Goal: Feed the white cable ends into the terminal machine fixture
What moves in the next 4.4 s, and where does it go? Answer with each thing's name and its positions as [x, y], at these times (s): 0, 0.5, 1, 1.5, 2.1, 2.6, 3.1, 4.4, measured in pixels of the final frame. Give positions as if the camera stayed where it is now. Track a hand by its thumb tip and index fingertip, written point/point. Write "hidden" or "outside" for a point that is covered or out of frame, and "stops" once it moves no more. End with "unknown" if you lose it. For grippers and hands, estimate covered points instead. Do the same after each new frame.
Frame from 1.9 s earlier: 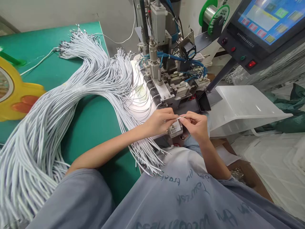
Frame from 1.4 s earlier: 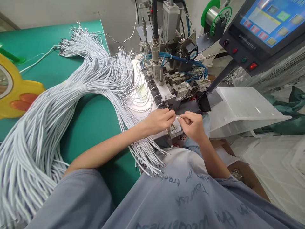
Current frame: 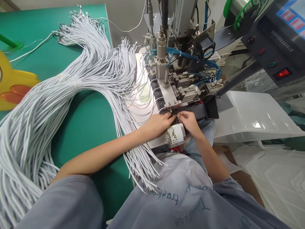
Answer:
white cable: [174, 116] [174, 116] [171, 120] [158, 113] [155, 102] stops
white cable: hidden hidden hidden [151, 145] [183, 132] [180, 119] [179, 121] [175, 115]
left hand: [167, 121]/[174, 116] [167, 121]/[174, 117] [159, 122]/[160, 126] [158, 115]/[159, 117] [183, 135]/[184, 129] [177, 122]/[181, 123] [176, 124]/[178, 127] [168, 119]/[168, 119]
right hand: [176, 115]/[177, 117] [175, 113]/[177, 117] [178, 112]/[180, 117] [152, 149]/[149, 147] [179, 136]/[178, 137] [181, 121]/[181, 119] [179, 122]/[179, 121] [178, 115]/[177, 116]

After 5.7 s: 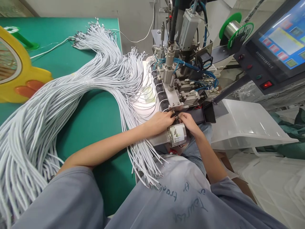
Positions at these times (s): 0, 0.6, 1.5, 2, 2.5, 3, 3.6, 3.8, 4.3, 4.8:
white cable: [176, 116] [167, 110] [162, 100] stops
white cable: hidden [162, 146] [179, 118] [177, 113] [175, 110] [175, 111] [175, 114] [176, 116] stops
left hand: [168, 120]/[170, 121] [163, 120]/[165, 123] [176, 120]/[176, 121] [175, 113]/[177, 117] [171, 111]/[170, 116] [170, 112]/[169, 117] [171, 113]/[169, 118] [173, 116]/[174, 118] [170, 118]/[172, 119] [170, 119]/[176, 117]
right hand: [177, 114]/[180, 120] [169, 142]/[167, 146] [176, 121]/[180, 116] [176, 114]/[177, 115] [177, 109]/[176, 114] [175, 111]/[177, 118] [177, 113]/[177, 121] [178, 113]/[177, 121] [179, 115]/[178, 117] [179, 115]/[178, 118]

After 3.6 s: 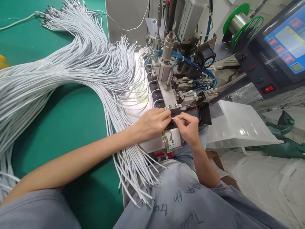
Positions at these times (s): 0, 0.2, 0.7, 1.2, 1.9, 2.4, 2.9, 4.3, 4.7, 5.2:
white cable: [173, 118] [173, 120] [173, 120] [174, 119] [164, 117] [153, 100] hidden hidden hidden hidden
left hand: [168, 118]/[165, 122] [169, 121]/[171, 122] [166, 121]/[168, 123] [166, 123]/[172, 121] unknown
right hand: [175, 118]/[175, 126] [176, 117]/[174, 126] [176, 118]/[175, 121] [175, 119]/[175, 121] [171, 116]/[171, 118] [166, 130]/[164, 132] [143, 153]/[146, 152] [187, 132]/[181, 135] [184, 130]/[179, 136] [185, 126]/[182, 135]

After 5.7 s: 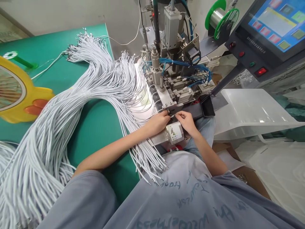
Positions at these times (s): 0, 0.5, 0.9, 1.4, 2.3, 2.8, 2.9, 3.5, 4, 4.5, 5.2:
white cable: [172, 116] [173, 115] [173, 115] [170, 117] [160, 111] stops
white cable: hidden hidden hidden hidden [157, 148] [174, 131] [174, 131] [171, 131] [169, 132] [171, 127] [171, 116]
left hand: [168, 119]/[167, 121] [167, 120]/[170, 119] [167, 120]/[171, 119] [163, 122]/[165, 123] [175, 128]/[174, 126] [177, 127]/[181, 128] [178, 127]/[181, 129] [176, 127]/[177, 130] [177, 127]/[177, 130] [172, 123]/[171, 127] [168, 118]/[168, 120]
right hand: [176, 115]/[175, 116] [175, 115]/[175, 117] [175, 115]/[175, 117] [173, 114]/[177, 118] [165, 145]/[163, 148] [182, 124]/[183, 124] [181, 125]/[182, 127] [179, 124]/[176, 126] [180, 123]/[176, 126] [178, 121]/[179, 127] [177, 114]/[176, 115]

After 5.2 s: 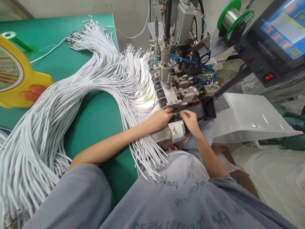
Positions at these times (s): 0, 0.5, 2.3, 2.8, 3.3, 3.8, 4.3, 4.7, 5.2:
white cable: [176, 113] [176, 113] [157, 91] stops
white cable: hidden hidden hidden [161, 144] [179, 123] [180, 119] stops
left hand: [170, 116]/[170, 118] [169, 117]/[171, 117] [159, 115]/[161, 118] [165, 111]/[163, 116] [179, 123]/[182, 119] [178, 120]/[180, 124] [178, 119]/[177, 122] [176, 120]/[172, 123] [179, 121]/[174, 124]
right hand: [180, 113]/[179, 114] [178, 113]/[178, 116] [187, 110]/[187, 116] [161, 146]/[157, 141] [180, 123]/[182, 119] [181, 120]/[180, 118] [180, 119]/[179, 119] [181, 118]/[178, 120] [180, 116]/[178, 120]

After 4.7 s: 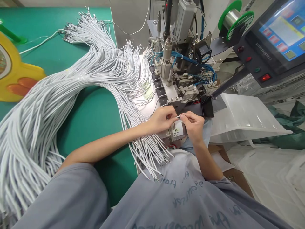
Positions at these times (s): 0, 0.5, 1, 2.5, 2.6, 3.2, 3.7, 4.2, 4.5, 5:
white cable: [179, 116] [179, 117] [176, 112] [176, 111] [176, 112] [176, 111] [177, 113] [173, 113] [165, 106] [162, 108]
left hand: [177, 117]/[172, 121] [179, 119]/[175, 121] [169, 114]/[168, 117] [172, 114]/[173, 113] [172, 114]/[173, 114] [172, 114]/[173, 114] [172, 114]/[173, 114] [163, 116]/[163, 121] [161, 108]/[161, 111] [187, 147]/[183, 147]
right hand: [181, 115]/[179, 118] [181, 113]/[178, 117] [181, 112]/[178, 112] [178, 110]/[177, 112] [177, 111]/[177, 112] [177, 110]/[178, 113] [177, 111]/[178, 113] [180, 111]/[180, 113] [175, 134]/[174, 135] [159, 141]/[158, 139]

